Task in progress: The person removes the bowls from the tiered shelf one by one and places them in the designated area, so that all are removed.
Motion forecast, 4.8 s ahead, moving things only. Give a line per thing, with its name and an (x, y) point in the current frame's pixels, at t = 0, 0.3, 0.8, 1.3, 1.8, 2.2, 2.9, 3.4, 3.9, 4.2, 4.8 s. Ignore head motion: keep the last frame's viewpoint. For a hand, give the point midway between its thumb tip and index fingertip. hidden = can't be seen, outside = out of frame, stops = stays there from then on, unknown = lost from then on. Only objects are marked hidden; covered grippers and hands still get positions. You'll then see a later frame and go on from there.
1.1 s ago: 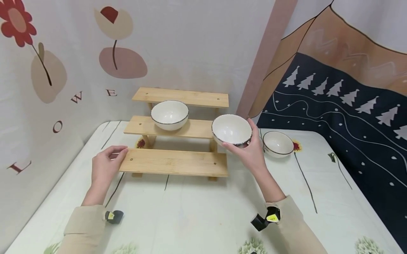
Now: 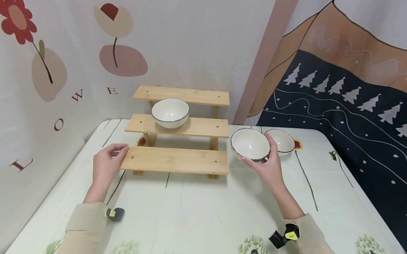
white bowl with dark patterned outside: (250, 145) (252, 151) (254, 157) (254, 164) (257, 169) stops
right hand: (251, 146) (252, 152) (254, 157) (254, 164) (257, 170) (257, 168) (259, 170) (265, 171) (271, 166) (266, 162) (248, 151)

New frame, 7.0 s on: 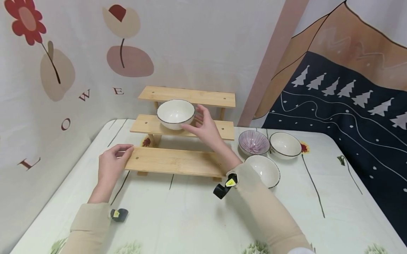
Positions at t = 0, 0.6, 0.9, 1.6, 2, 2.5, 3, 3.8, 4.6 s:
white bowl with dark rim: (176, 114) (176, 114) (176, 113) (188, 113) (207, 113) (232, 119) (260, 129) (290, 147) (297, 164)
right hand: (184, 114) (177, 111) (176, 111) (187, 111) (205, 111) (232, 118) (261, 128) (292, 147) (299, 165)

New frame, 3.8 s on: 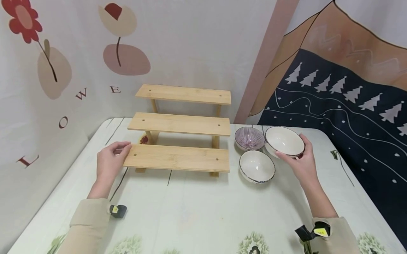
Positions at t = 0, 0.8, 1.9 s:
white bowl with dark rim: (284, 143) (291, 159) (291, 167)
right hand: (286, 142) (293, 159) (292, 169)

